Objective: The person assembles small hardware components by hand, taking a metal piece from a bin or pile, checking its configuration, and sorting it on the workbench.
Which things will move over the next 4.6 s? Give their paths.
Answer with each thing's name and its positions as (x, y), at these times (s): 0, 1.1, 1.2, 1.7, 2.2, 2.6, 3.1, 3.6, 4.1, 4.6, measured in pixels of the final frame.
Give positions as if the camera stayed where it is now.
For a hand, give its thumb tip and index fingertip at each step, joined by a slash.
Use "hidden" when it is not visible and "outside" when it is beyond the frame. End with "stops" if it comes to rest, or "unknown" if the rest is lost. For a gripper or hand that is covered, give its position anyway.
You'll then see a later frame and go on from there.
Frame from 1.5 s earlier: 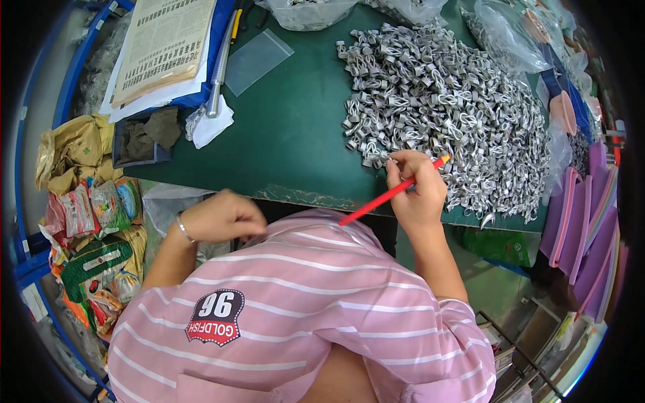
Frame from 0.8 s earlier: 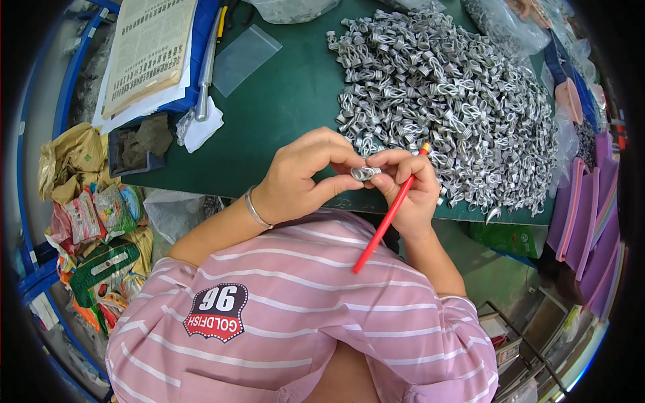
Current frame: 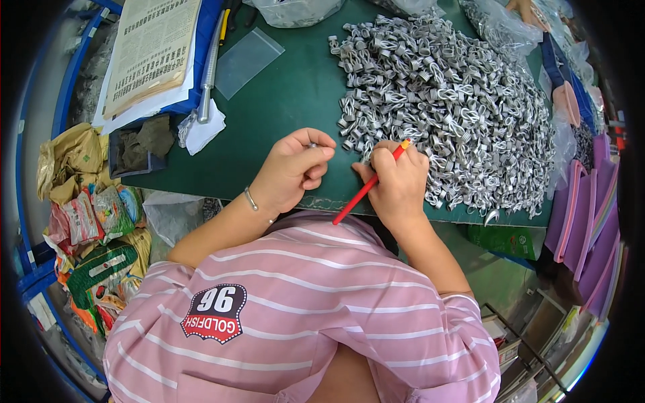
red pen-shaped tool with yellow end: (371, 183) (383, 224) (396, 195) (375, 154) (371, 160) (377, 191) (378, 200) (368, 198) (365, 195) (387, 209)
silver metal piece: (313, 147) (309, 169) (264, 187) hidden hidden hidden hidden hidden hidden hidden
silver metal piece: (366, 160) (327, 182) (266, 197) hidden hidden hidden hidden hidden hidden hidden
silver metal piece: hidden hidden hidden hidden (359, 134) (349, 151) (360, 164) (308, 143) (325, 163) (328, 161)
silver metal piece: hidden hidden hidden hidden hidden (347, 171) (347, 171) (358, 167) stops
left hand: (329, 150)/(332, 144) (319, 166)/(332, 157) (259, 183)/(277, 177) (237, 239)/(234, 233) (346, 155)/(354, 128) (335, 161)/(339, 145) (341, 160)/(353, 149) (324, 144)/(327, 140) (340, 172)/(344, 147) (348, 175)/(351, 159)
right hand: (365, 168)/(379, 164) (363, 198)/(399, 200) (387, 163)/(408, 173) (377, 133)/(383, 129) (375, 134)/(381, 138) (366, 158)/(386, 157) (362, 177)/(398, 176) (357, 186)/(370, 184) (356, 183)/(369, 176) (372, 171)/(392, 178)

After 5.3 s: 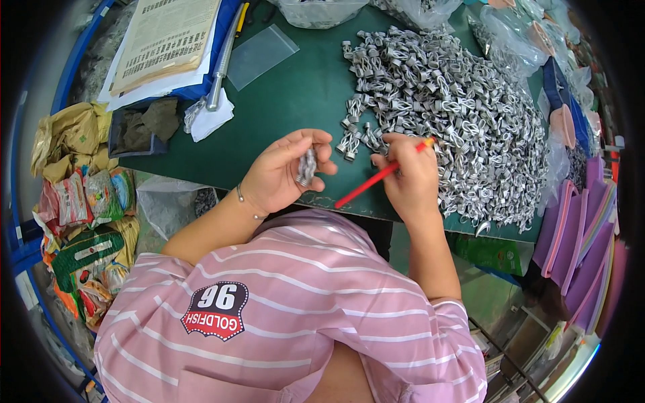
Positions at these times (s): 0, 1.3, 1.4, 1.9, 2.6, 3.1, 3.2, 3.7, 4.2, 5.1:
red pen-shaped tool with yellow end: (385, 172) (396, 207) (395, 201) (367, 180) (374, 212) (350, 155) (351, 156) (351, 167) (359, 185) (365, 148)
silver metal piece: (303, 169) (276, 187) (258, 190) hidden hidden hidden hidden hidden hidden hidden
silver metal piece: (309, 163) (286, 185) (265, 188) hidden hidden hidden hidden hidden hidden hidden
silver metal piece: (377, 142) (291, 172) (270, 177) hidden hidden hidden hidden hidden hidden hidden
silver metal piece: hidden hidden hidden (362, 143) (351, 169) (298, 149) (303, 153) hidden hidden hidden
silver metal piece: hidden hidden hidden (344, 137) (344, 137) (338, 134) (333, 134) (341, 137) (340, 153) (198, 195)
left hand: (310, 141)/(327, 138) (283, 160)/(306, 157) (258, 159)/(285, 159) (216, 232)/(216, 222) (332, 170)/(345, 159) (320, 152)/(319, 135) (321, 155)/(319, 130) (332, 142)/(342, 122) (331, 160)/(328, 147) (204, 204)/(207, 207)
right hand: (385, 156)/(395, 156) (380, 168)/(405, 176) (385, 160)/(407, 171) (363, 158)/(375, 160) (364, 183)/(397, 184) (349, 137)/(362, 137) (348, 137)/(361, 137) (353, 151)/(358, 147) (350, 160)/(369, 160) (363, 131)/(380, 130)

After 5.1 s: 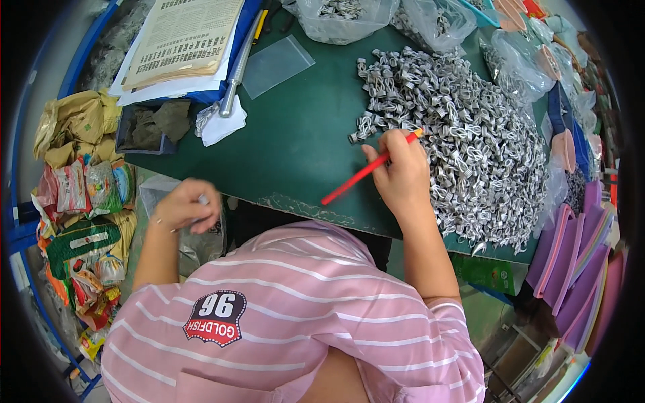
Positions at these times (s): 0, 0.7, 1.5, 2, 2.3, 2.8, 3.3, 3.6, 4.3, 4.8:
red pen-shaped tool with yellow end: (373, 166) (362, 172) (392, 211) (413, 157) (410, 153) (394, 218) (392, 209) (452, 166) (394, 219) (394, 255)
silver metal piece: (361, 134) (360, 135) (372, 170) (340, 159) (338, 162) (341, 173) (348, 169) (349, 167) (350, 172) (342, 194)
silver metal piece: hidden hidden hidden hidden hidden hidden hidden hidden (378, 178) (373, 206)
left hand: (209, 210)/(212, 213) (323, 149)/(328, 129) (353, 172)/(363, 154) (353, 157)/(352, 165) (358, 166)/(357, 162) (368, 187)/(372, 172) (365, 172)/(373, 165) (361, 168)/(362, 172) (371, 190)/(376, 170) (360, 202)/(368, 190)
right hand: (372, 149)/(388, 150) (369, 151)/(375, 149) (378, 187)/(408, 182) (422, 145)/(427, 142) (428, 147)/(425, 138) (381, 183)/(402, 190) (377, 187)/(409, 197) (459, 141)/(473, 155) (385, 188)/(408, 192) (383, 223)/(414, 229)

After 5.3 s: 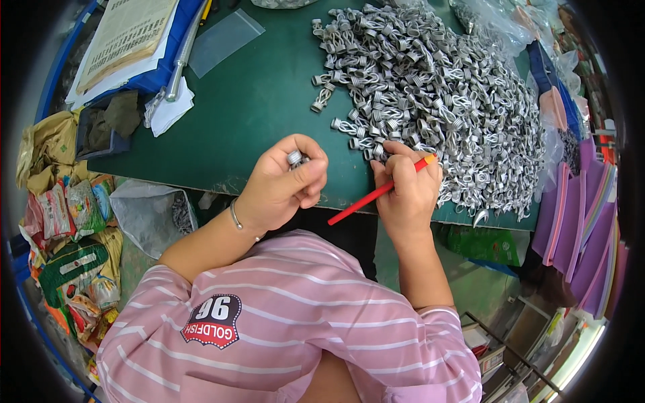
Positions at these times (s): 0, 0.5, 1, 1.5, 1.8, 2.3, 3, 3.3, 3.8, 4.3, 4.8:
red pen-shaped tool with yellow end: (382, 189) (373, 193) (388, 219) (376, 238) (362, 196) (363, 202) (373, 222) (368, 226) (342, 157) (382, 202) (334, 139)
silver metal piece: (295, 158) (322, 159) (315, 177) (268, 194) (158, 231) hidden hidden hidden hidden hidden hidden
silver metal piece: (302, 163) (316, 166) (326, 172) (277, 190) hidden hidden hidden hidden hidden hidden hidden
silver metal piece: (377, 153) (360, 153) (358, 175) (290, 186) hidden hidden hidden hidden hidden hidden hidden
silver metal piece: hidden hidden hidden (357, 162) (357, 159) (331, 171) (348, 182) (352, 182) (274, 153) (299, 162) (257, 139)
silver metal piece: hidden hidden hidden hidden hidden hidden (345, 126) (345, 126) (331, 126) (335, 159) (296, 132)
left hand: (315, 164)/(319, 155) (344, 165)/(350, 144) (351, 189)/(353, 165) (272, 161)/(299, 155) (171, 239)/(172, 235) (313, 200)/(321, 165) (333, 187)/(331, 173) (328, 170)/(337, 165) (283, 133)/(293, 135) (327, 169)/(328, 150) (272, 128)/(277, 129)
right hand: (379, 165)/(392, 167) (366, 159)/(387, 171) (375, 176)/(393, 175) (367, 192)/(395, 200) (355, 174)/(378, 174) (357, 176)/(375, 184) (357, 187)/(379, 186) (352, 197)/(388, 200) (340, 134)/(350, 129) (357, 160)/(380, 157) (331, 117)/(340, 112)

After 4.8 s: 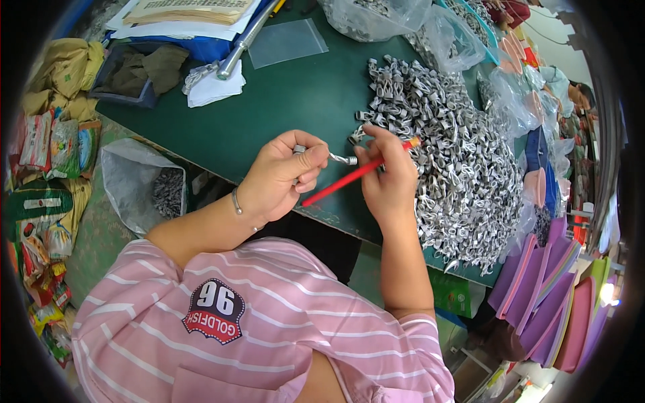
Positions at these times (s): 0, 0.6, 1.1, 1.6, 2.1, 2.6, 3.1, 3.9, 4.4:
red pen-shaped tool with yellow end: (361, 172) (417, 228) (369, 236) (375, 220) (371, 251) (380, 268) (384, 239) (400, 263) (477, 195)
silver metal piece: (299, 150) (312, 167) (317, 211) hidden hidden hidden hidden hidden hidden
silver metal piece: (342, 158) (318, 165) hidden hidden hidden hidden hidden hidden hidden
silver metal piece: (358, 134) (374, 180) (354, 211) hidden hidden hidden hidden hidden hidden
silver metal piece: hidden hidden hidden hidden (350, 208) (348, 211) (319, 188) (204, 205) hidden
silver metal piece: hidden hidden hidden (382, 183) (382, 183) (382, 183) (365, 193) (210, 203) hidden
left hand: (318, 146)/(321, 147) (338, 166)/(334, 163) (343, 217)/(348, 214) (161, 222)/(161, 205) (342, 218)/(354, 200) (340, 204)/(355, 196) (346, 199)/(348, 175) (208, 187)/(217, 193) (268, 176)/(273, 168)
right hand: (363, 152)/(375, 151) (395, 183)/(406, 189) (371, 204)/(382, 219) (389, 204)/(389, 203) (359, 218)/(381, 221) (370, 232)/(396, 239) (380, 196)/(400, 206) (396, 225)/(412, 229) (465, 160)/(482, 143)

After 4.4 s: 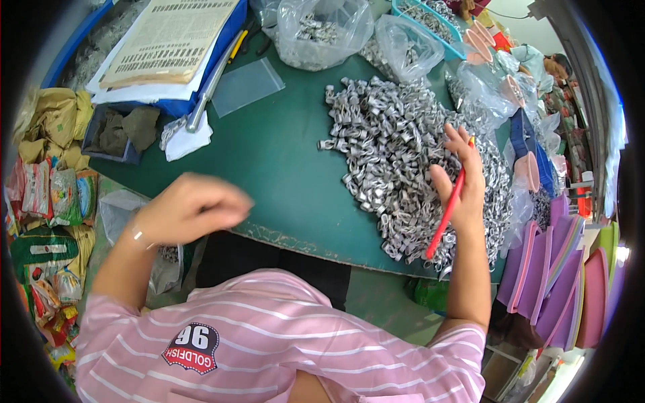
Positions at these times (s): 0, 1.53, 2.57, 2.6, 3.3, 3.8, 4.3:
red pen-shaped tool with yellow end: (453, 199) (343, 151) (413, 228) (430, 219) (445, 137) (421, 205) (411, 240)
pile of silver metal pieces: (411, 166) (389, 172) (395, 161) (395, 160) (369, 154) stops
silver metal piece: hidden hidden hidden hidden hidden (372, 163) (209, 150)
left hand: (236, 219)/(241, 211) (270, 119)/(278, 107) (291, 222)/(274, 126) (292, 226)/(271, 129) (270, 224)/(268, 186) (325, 197)/(323, 158) (196, 159)/(190, 157)
right hand: (433, 167)/(449, 145) (321, 151)/(326, 108) (394, 209)/(407, 182) (403, 203)/(416, 179) (444, 112)/(454, 113) (389, 170)/(418, 167) (391, 195)/(402, 192)

